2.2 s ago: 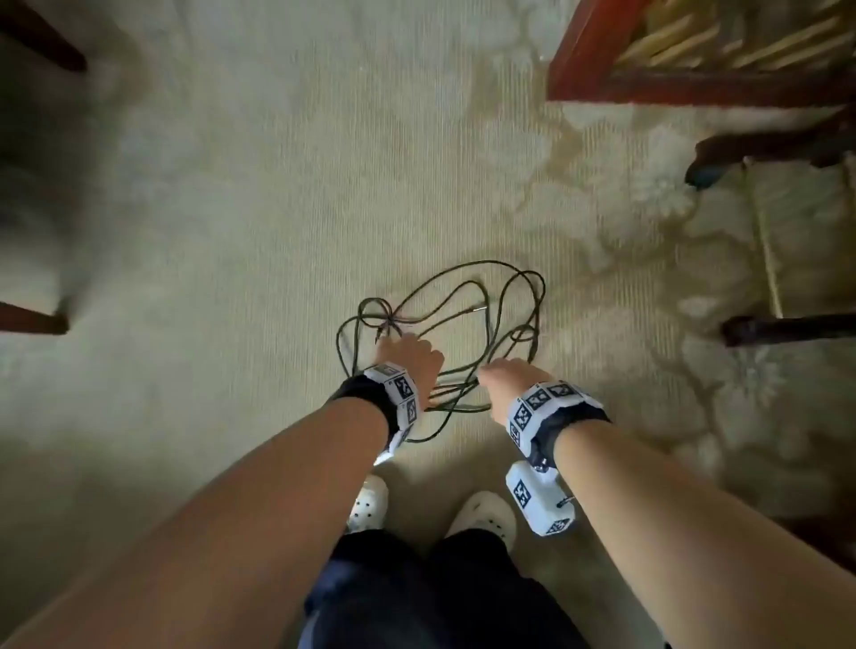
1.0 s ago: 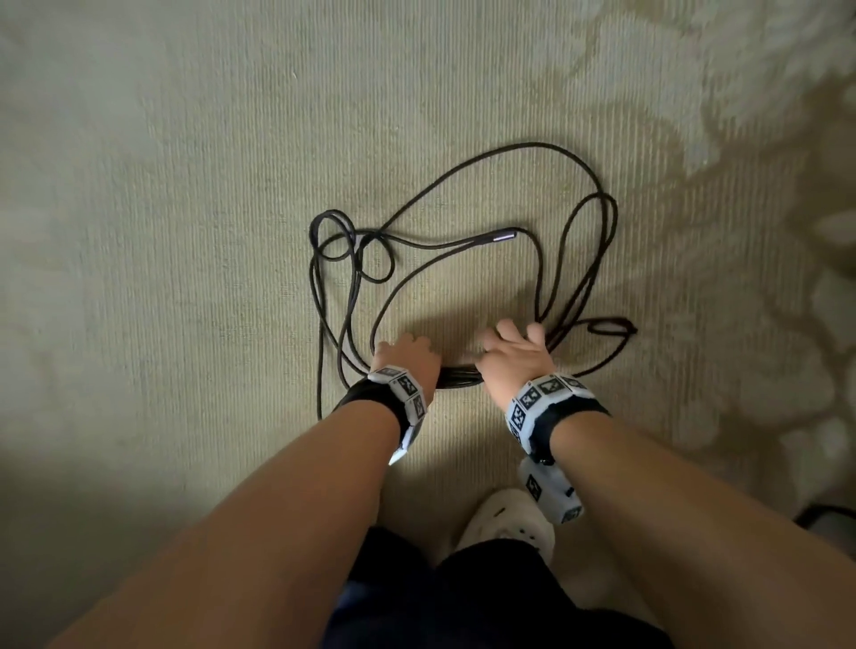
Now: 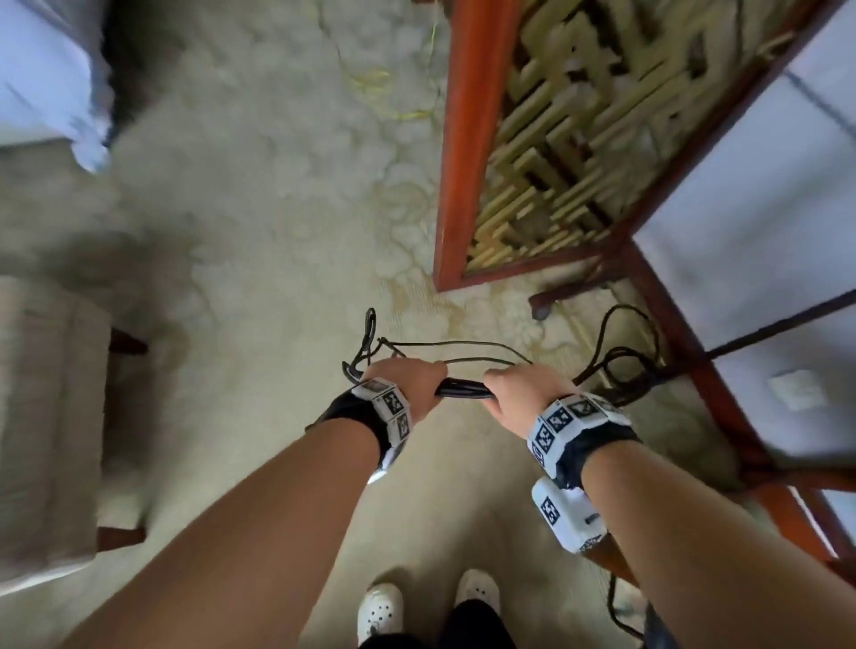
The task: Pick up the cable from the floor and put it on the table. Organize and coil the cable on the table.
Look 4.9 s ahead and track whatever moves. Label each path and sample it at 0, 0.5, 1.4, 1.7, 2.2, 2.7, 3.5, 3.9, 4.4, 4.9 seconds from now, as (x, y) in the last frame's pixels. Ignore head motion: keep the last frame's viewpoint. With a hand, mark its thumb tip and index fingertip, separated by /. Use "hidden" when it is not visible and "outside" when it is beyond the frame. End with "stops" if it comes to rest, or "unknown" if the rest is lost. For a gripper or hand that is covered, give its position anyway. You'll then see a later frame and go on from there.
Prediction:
long black cable: (464, 388) outside hidden hidden hidden outside outside hidden hidden hidden
left hand: (445, 387)/(432, 385) outside unknown
right hand: (484, 392)/(497, 394) outside unknown

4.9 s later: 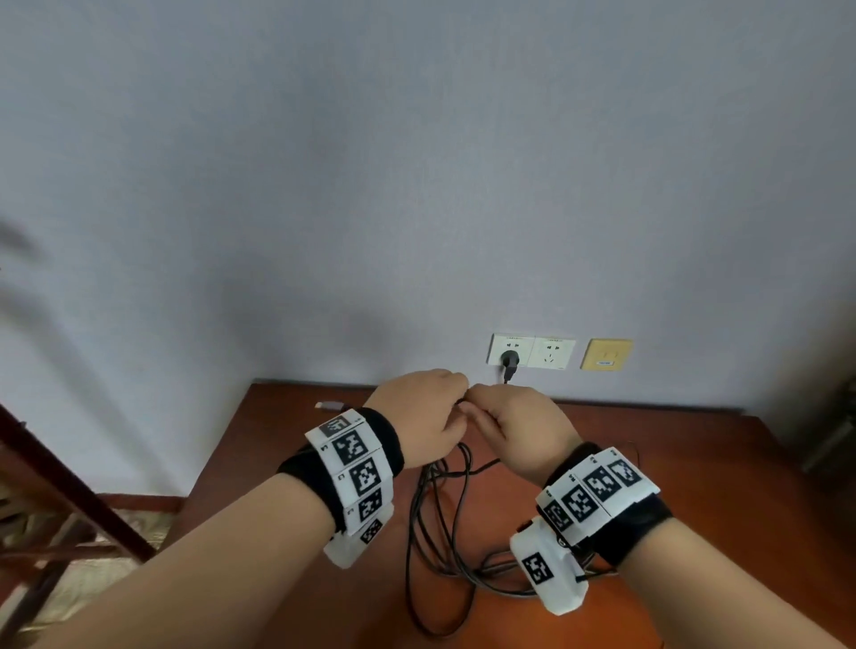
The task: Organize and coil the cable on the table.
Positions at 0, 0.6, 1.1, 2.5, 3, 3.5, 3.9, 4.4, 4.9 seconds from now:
long black cable: (455, 522) (468, 531) (494, 537) (509, 494) (539, 479) (531, 489) (532, 490) (544, 480) (518, 488)
left hand: (465, 408)/(455, 407) (467, 425)/(411, 423) (454, 416)/(400, 424) (441, 387)/(387, 395) (400, 353)/(404, 357) (481, 391)/(471, 392) (460, 398)/(411, 407) (416, 384)/(397, 400) (484, 413)/(479, 403)
right hand: (466, 404)/(466, 414) (486, 430)/(497, 438) (539, 422)/(549, 445) (519, 392)/(547, 420) (521, 373)/(519, 370) (490, 386)/(496, 394) (515, 411)/(529, 427) (507, 401)/(523, 421) (476, 397)/(477, 403)

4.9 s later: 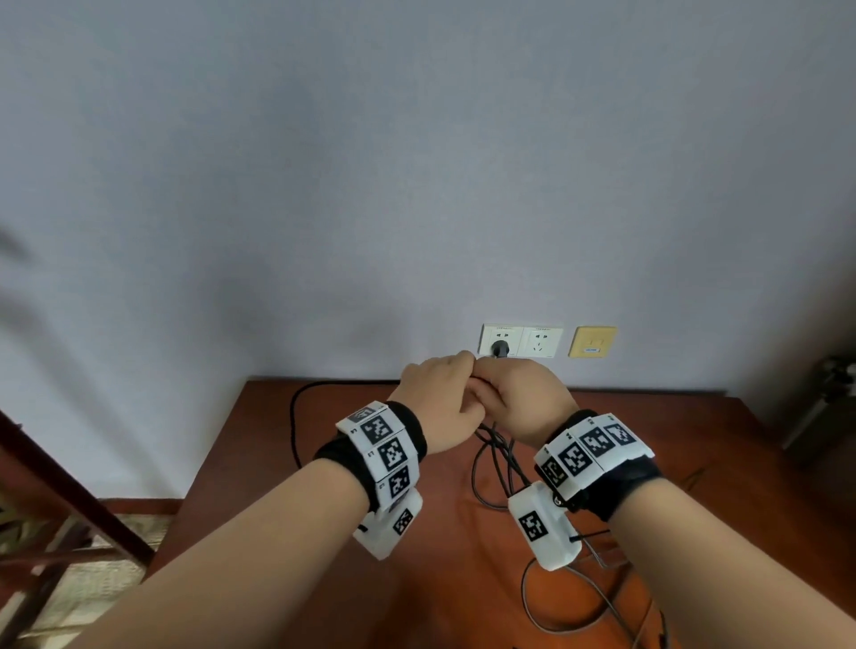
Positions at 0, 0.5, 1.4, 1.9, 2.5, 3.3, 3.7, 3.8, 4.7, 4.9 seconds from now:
long black cable: (508, 462) (515, 456) (507, 467) (521, 453) (505, 451) (512, 437) (500, 435) (496, 437) (505, 447) (503, 445)
left hand: (474, 394)/(469, 385) (462, 366)/(413, 384) (484, 383)/(488, 361) (462, 380)/(417, 388) (453, 367)/(442, 375) (456, 365)/(420, 390) (433, 357)/(411, 382) (432, 354)/(431, 375) (466, 360)/(441, 378) (449, 359)/(428, 377)
right hand: (467, 378)/(468, 386) (510, 378)/(516, 394) (479, 378)/(486, 382) (493, 379)/(507, 395) (493, 381)/(500, 401) (493, 386)/(517, 407) (494, 377)/(498, 390) (488, 371)/(493, 374) (477, 389)/(485, 406) (482, 389)/(491, 406)

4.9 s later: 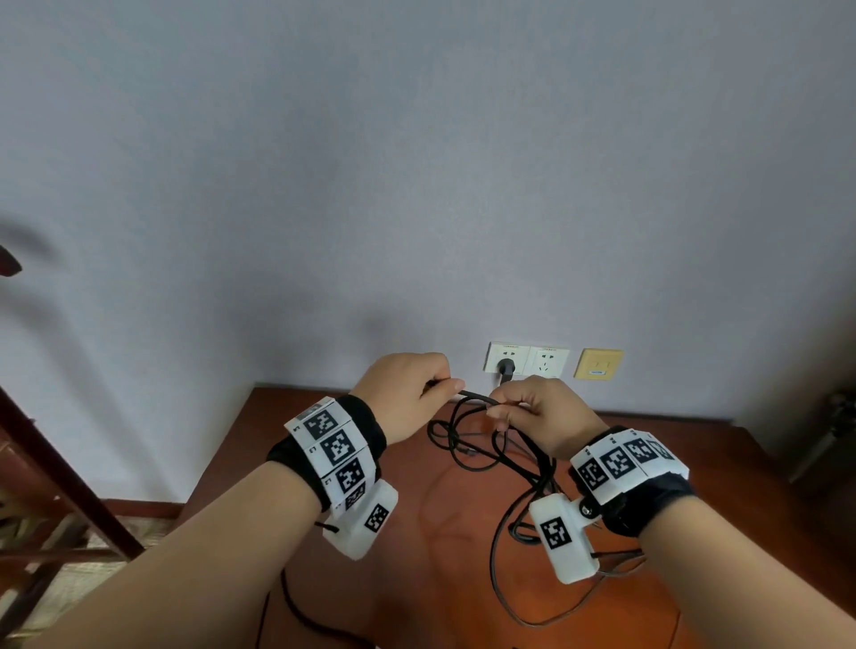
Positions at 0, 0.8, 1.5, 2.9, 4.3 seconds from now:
long black cable: (508, 462) (518, 452) (548, 442) (536, 436) (483, 459)
left hand: (459, 375)/(437, 391) (461, 320)/(463, 333) (423, 267)/(427, 285) (424, 259)/(434, 269) (476, 349)/(490, 338)
right hand: (489, 405)/(497, 423) (528, 435)/(536, 455) (612, 442)/(629, 458) (576, 312)/(556, 308) (516, 345)/(512, 346)

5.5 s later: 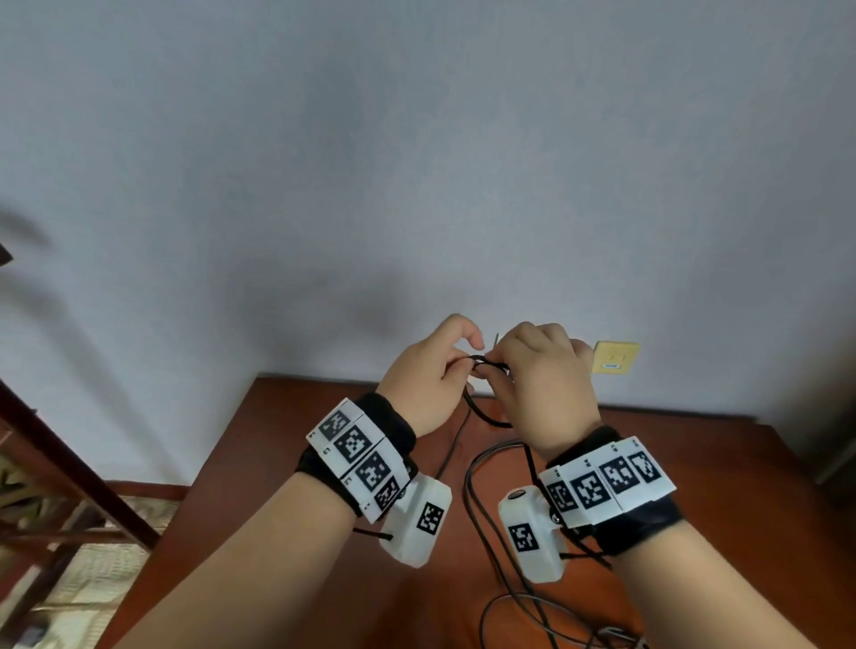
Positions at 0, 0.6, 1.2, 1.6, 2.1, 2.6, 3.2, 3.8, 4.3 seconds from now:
long black cable: (479, 458) (492, 448) (499, 459) (518, 472) (492, 469) (500, 487) (496, 506) (481, 494) (483, 475)
left hand: (467, 358)/(483, 347) (478, 375)/(497, 359) (492, 382)/(507, 375) (507, 400)/(521, 374) (476, 398)/(493, 394) (499, 387)/(511, 382) (460, 383)/(485, 394) (472, 403)/(489, 387) (495, 387)/(473, 411)
right hand: (482, 373)/(495, 366) (491, 365)/(505, 380) (502, 400)/(496, 372) (539, 380)/(550, 388) (614, 376)/(620, 373) (579, 401)/(586, 354) (555, 360)/(552, 360) (677, 308)/(651, 317) (584, 364)/(586, 310)

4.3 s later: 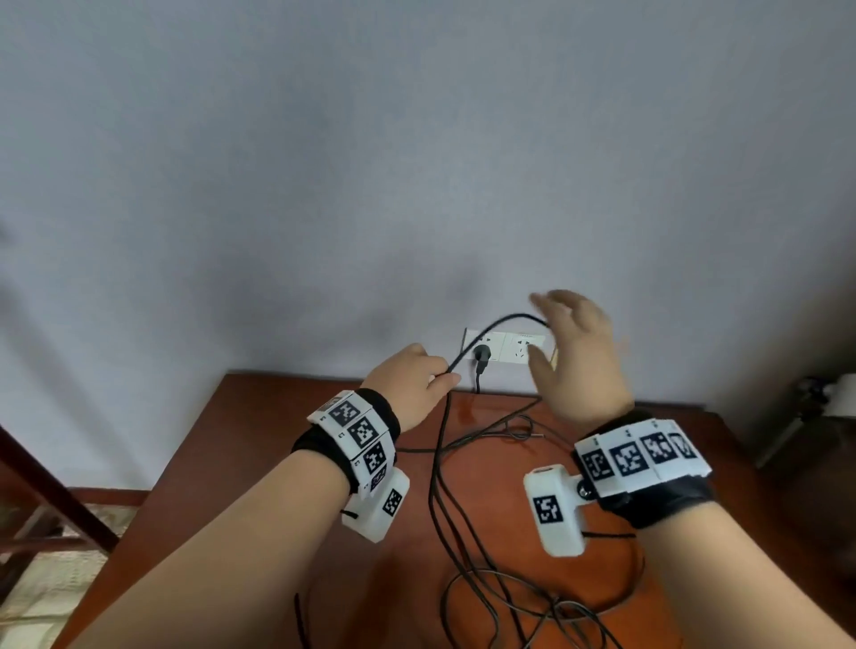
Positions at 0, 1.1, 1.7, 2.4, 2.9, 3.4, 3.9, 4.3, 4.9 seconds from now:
long black cable: (444, 452) (437, 465) (434, 478) (439, 479) (451, 489) (461, 505) (458, 528) (463, 532) (455, 532)
left hand: (456, 371)/(435, 393) (402, 345)/(394, 382) (411, 331)/(433, 352) (401, 352)/(421, 345) (411, 310)/(415, 302) (414, 347)/(419, 371) (468, 354)/(475, 356) (476, 372)/(450, 394) (453, 359)/(454, 373)
right hand: (536, 346)/(538, 297) (551, 347)/(561, 311) (469, 341)/(471, 341) (501, 305)/(502, 300) (465, 361)/(462, 378) (498, 359)/(501, 374) (465, 375)/(467, 381) (469, 381)/(466, 401) (451, 377)/(456, 390)

